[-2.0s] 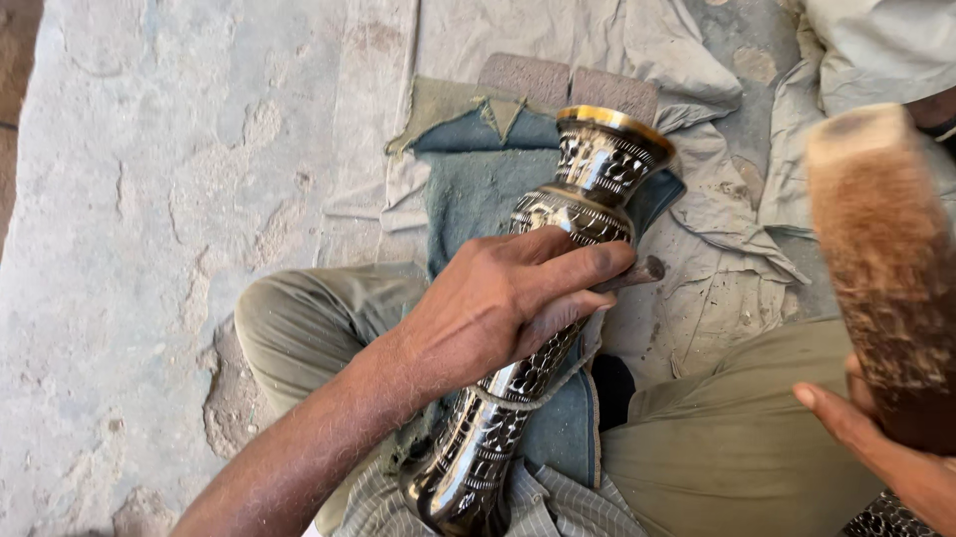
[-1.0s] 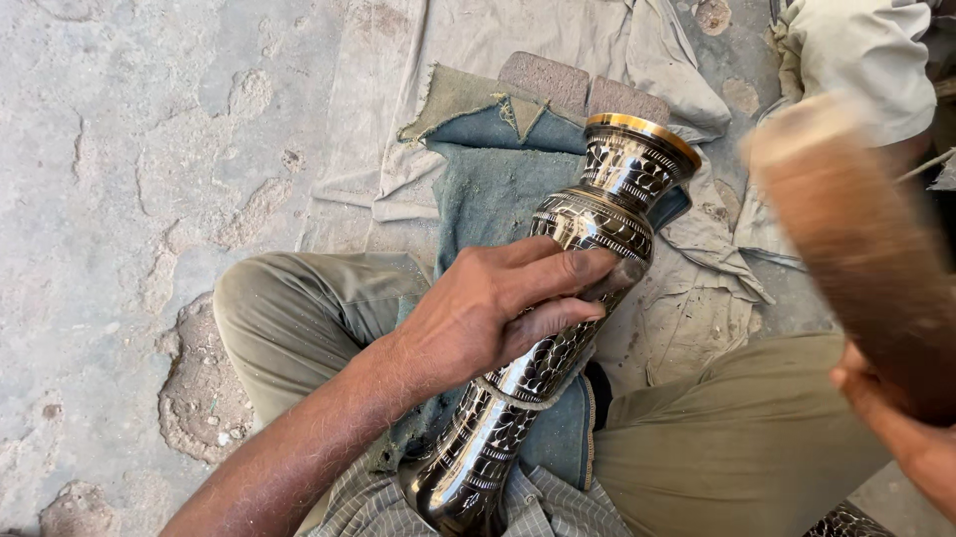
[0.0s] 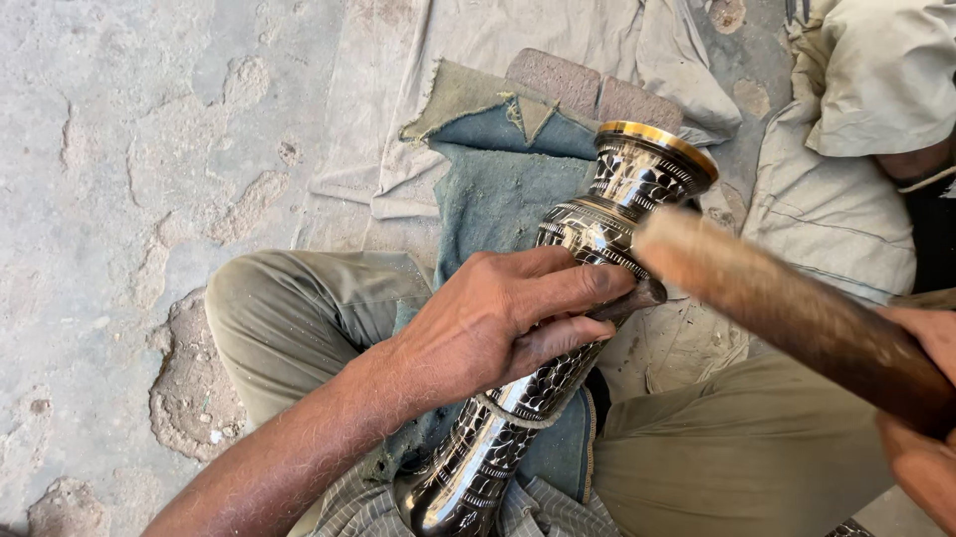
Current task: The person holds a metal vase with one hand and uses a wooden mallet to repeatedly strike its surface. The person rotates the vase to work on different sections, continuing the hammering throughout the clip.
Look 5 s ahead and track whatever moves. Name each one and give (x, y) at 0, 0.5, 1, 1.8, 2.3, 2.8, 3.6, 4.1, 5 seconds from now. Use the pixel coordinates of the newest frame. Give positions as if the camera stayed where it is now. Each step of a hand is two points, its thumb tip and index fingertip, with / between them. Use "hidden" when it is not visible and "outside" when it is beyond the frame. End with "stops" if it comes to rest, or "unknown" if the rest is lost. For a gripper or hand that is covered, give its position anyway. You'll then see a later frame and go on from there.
wooden mallet: (807, 322) (810, 315) (824, 312) (845, 322) outside outside (925, 401) (664, 381) (803, 454)
small metal chisel: (630, 300) (625, 295) (622, 294) (635, 307) (637, 316) (643, 323) (616, 285) (497, 260) (602, 355)
left hand: (607, 336)/(633, 273) (607, 333)/(627, 266) (607, 336)/(627, 268) (608, 346)/(638, 286) (617, 352)/(647, 293) (615, 354)/(661, 297) (601, 326)/(616, 264) (514, 314)/(507, 250) (577, 387)/(596, 346)
right hand: (860, 387)/(863, 386) (865, 383)/(868, 386) (870, 370)/(870, 366) (888, 399)/(892, 345) (920, 416)/(904, 393) (904, 401)/(927, 403) (880, 375)/(899, 341) (707, 443)/(712, 391) (711, 493)/(736, 436)

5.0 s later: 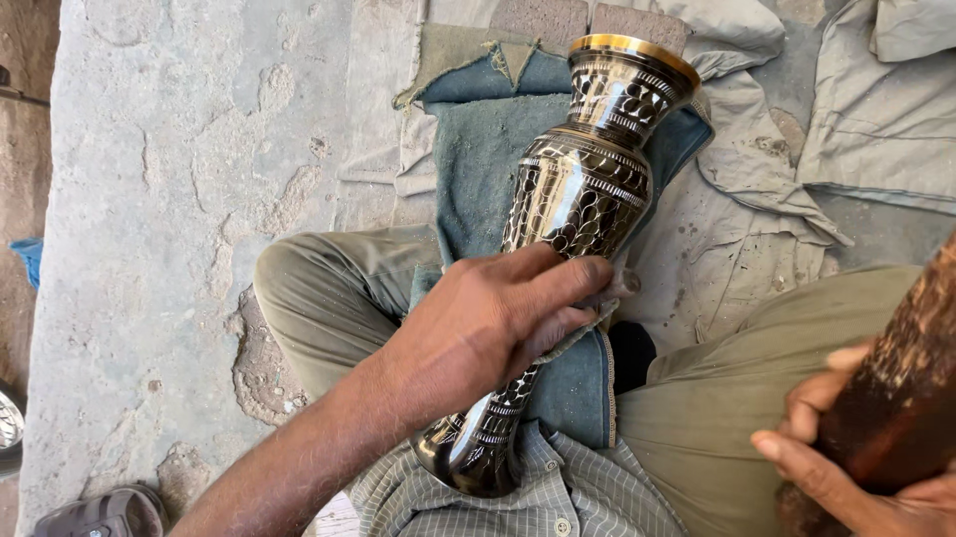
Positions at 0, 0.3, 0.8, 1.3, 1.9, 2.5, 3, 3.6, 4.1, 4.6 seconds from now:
wooden mallet: (893, 395) (773, 337) (777, 329) (902, 399) (842, 329) (760, 342) (916, 412) (902, 308) (769, 361) (826, 278)
small metal chisel: (612, 288) (600, 298) (602, 301) (611, 295) (613, 294) (612, 294) (616, 293) (618, 299) (621, 302) (475, 363)
left hand: (589, 322)/(606, 280) (581, 324)/(593, 279) (582, 327)/(598, 282) (582, 328)/(604, 277) (586, 328)/(609, 275) (585, 324)/(616, 271) (585, 323)/(615, 269) (584, 328)/(613, 274) (575, 336)/(608, 288) (487, 384)/(484, 354)
right hand: (781, 444)/(808, 381) (761, 426)/(799, 373) (773, 408)/(795, 389) (792, 396)/(830, 398) (797, 409)/(826, 403) (791, 408)/(823, 385) (817, 379)/(855, 393) (790, 415)/(814, 377) (787, 429)/(815, 390) (685, 361)/(711, 339)

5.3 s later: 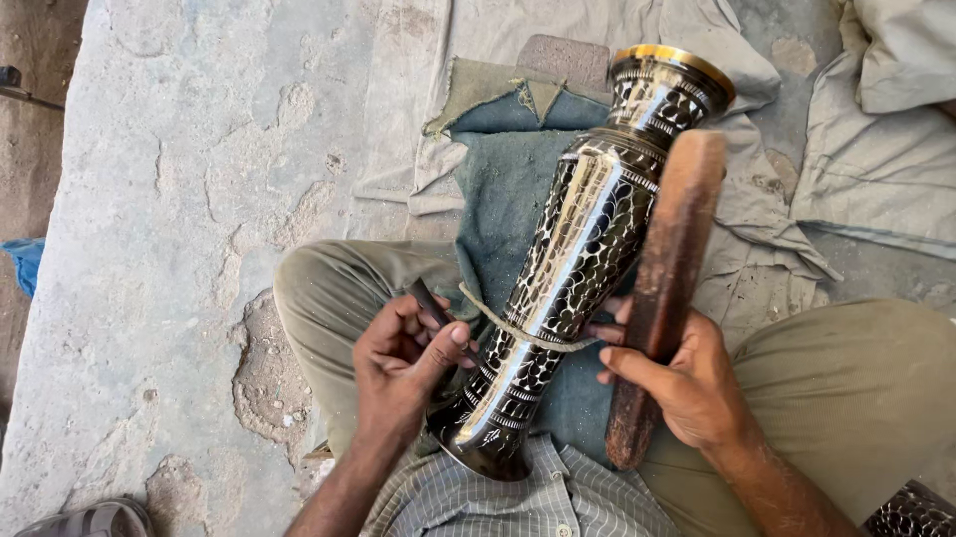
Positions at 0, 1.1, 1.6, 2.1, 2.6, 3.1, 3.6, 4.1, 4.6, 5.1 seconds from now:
engraved metal vase: (578, 261) (557, 261) stops
wooden mallet: (666, 298) (677, 299) (881, 289) (818, 213) (866, 207) (840, 233) (934, 156) (784, 218) (868, 180) outside
small metal chisel: (439, 316) (467, 283) (566, 208) (602, 224) (610, 225) (615, 225) (625, 223) (631, 232) (638, 234) (643, 231)
left hand: (458, 327)/(448, 305) (488, 316)/(476, 294) (584, 259)/(572, 201) (598, 267)/(599, 207) (597, 267)/(602, 210) (602, 270)/(611, 210) (602, 270)/(620, 209) (614, 271)/(638, 214) stops
right hand: (619, 355)/(620, 314) (622, 342)/(628, 312) (737, 403)/(762, 310) (939, 274)/(932, 204) (940, 298)/(912, 241) (944, 315)/(923, 261) (900, 285)/(917, 228) (863, 275)/(875, 211) (849, 264)/(876, 204) (929, 306)/(954, 296)

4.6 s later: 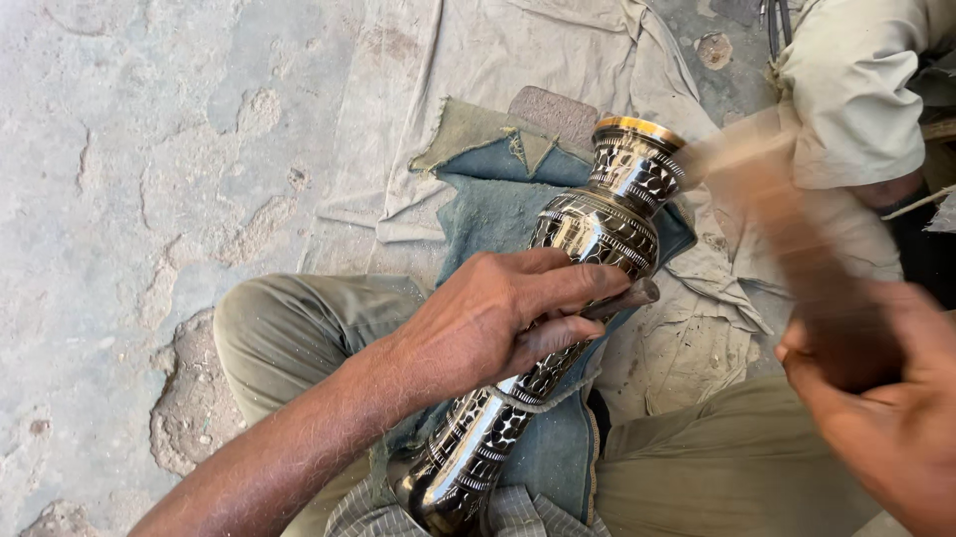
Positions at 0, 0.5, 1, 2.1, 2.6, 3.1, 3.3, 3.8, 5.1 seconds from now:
wooden mallet: (807, 261) (918, 358) (918, 388) (897, 315) (903, 268) (869, 279) (783, 311) (915, 289) (840, 281)
small metal chisel: (624, 300) (628, 296) (630, 297) (615, 302) (615, 263) (630, 284) stops
left hand: (601, 337)/(630, 281) (601, 336)/(623, 279) (601, 336)/(627, 275) (588, 338)/(611, 285) (606, 308)/(618, 246) (609, 320)/(636, 264) (606, 321)/(629, 262) (610, 318)/(635, 262) (615, 314)/(633, 261)
right hand: (789, 332)/(812, 282) (841, 367)/(861, 360) (854, 372)/(854, 372) (855, 406)/(858, 349) (835, 377)/(852, 371) (851, 369)/(854, 354) (854, 380)/(874, 329) (848, 375)/(849, 345) (837, 386)/(847, 353)

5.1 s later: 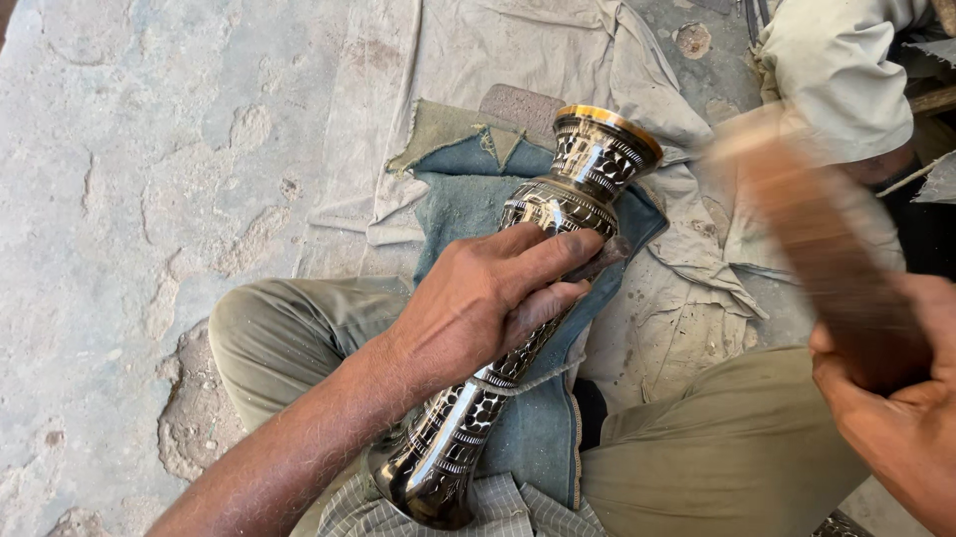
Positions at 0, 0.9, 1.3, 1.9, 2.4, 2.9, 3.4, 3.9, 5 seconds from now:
wooden mallet: (825, 257) (756, 285) (711, 303) (815, 319) (713, 357) (817, 326) (709, 366) (781, 340) (815, 332)
small metal chisel: (597, 261) (607, 266) (572, 278) (598, 304) (594, 308) (602, 307) stops
left hand: (582, 294)/(596, 242) (585, 291)/(607, 243) (566, 315)/(564, 279) (571, 331)/(600, 287) (570, 332)/(597, 287) (576, 334)/(605, 287) (577, 334)/(605, 287) (577, 331)/(602, 288) (575, 332)/(613, 285)
right hand: (828, 363)/(837, 329) (803, 355)/(818, 327) (764, 372)/(779, 314) (726, 428)/(763, 364) (719, 426)/(758, 327) (728, 432)/(766, 345) (721, 431)/(763, 360) (728, 429)/(766, 370) (729, 432)/(763, 364)

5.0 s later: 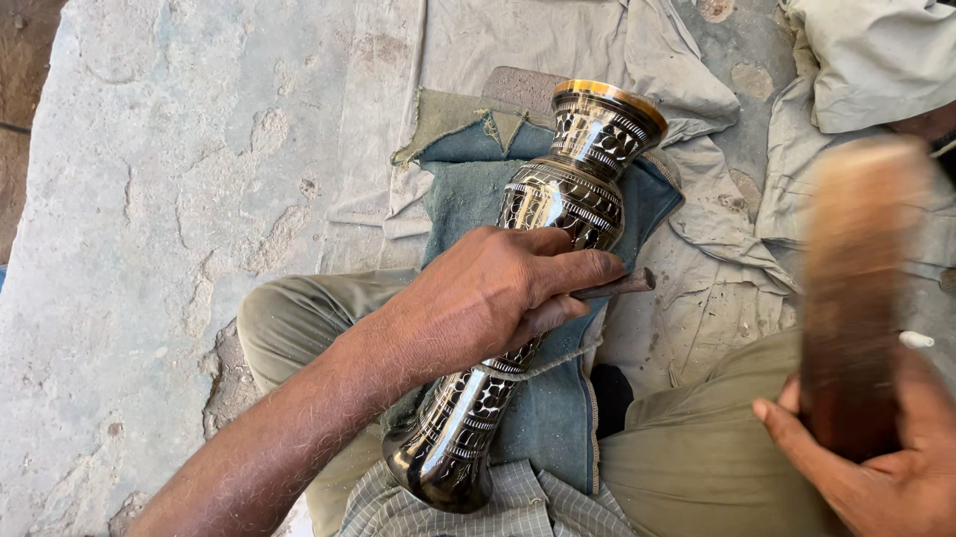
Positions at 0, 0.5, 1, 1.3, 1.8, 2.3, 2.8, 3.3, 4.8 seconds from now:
wooden mallet: (857, 306) (888, 308) (761, 336) (862, 316) (776, 322) (749, 326) (823, 301) (891, 288) (690, 391)
small metal chisel: (617, 285) (615, 286) (615, 284) (612, 286) (609, 270) (611, 276) (609, 274) (609, 275) (503, 348)
left hand: (586, 314)/(624, 263) (589, 313)/(619, 265) (592, 314)/(620, 264) (591, 318)/(620, 266) (588, 306)/(614, 249) (590, 307)/(618, 258) (589, 306)/(613, 253) (590, 304)/(614, 251) (521, 348)/(531, 311)
right hand: (763, 415)/(799, 342) (775, 409)/(820, 345) (765, 409)/(801, 335) (766, 403)/(798, 353) (756, 429)/(787, 372) (759, 415)/(786, 378) (765, 410)/(795, 372) (770, 401)/(793, 360) (676, 476)/(697, 418)

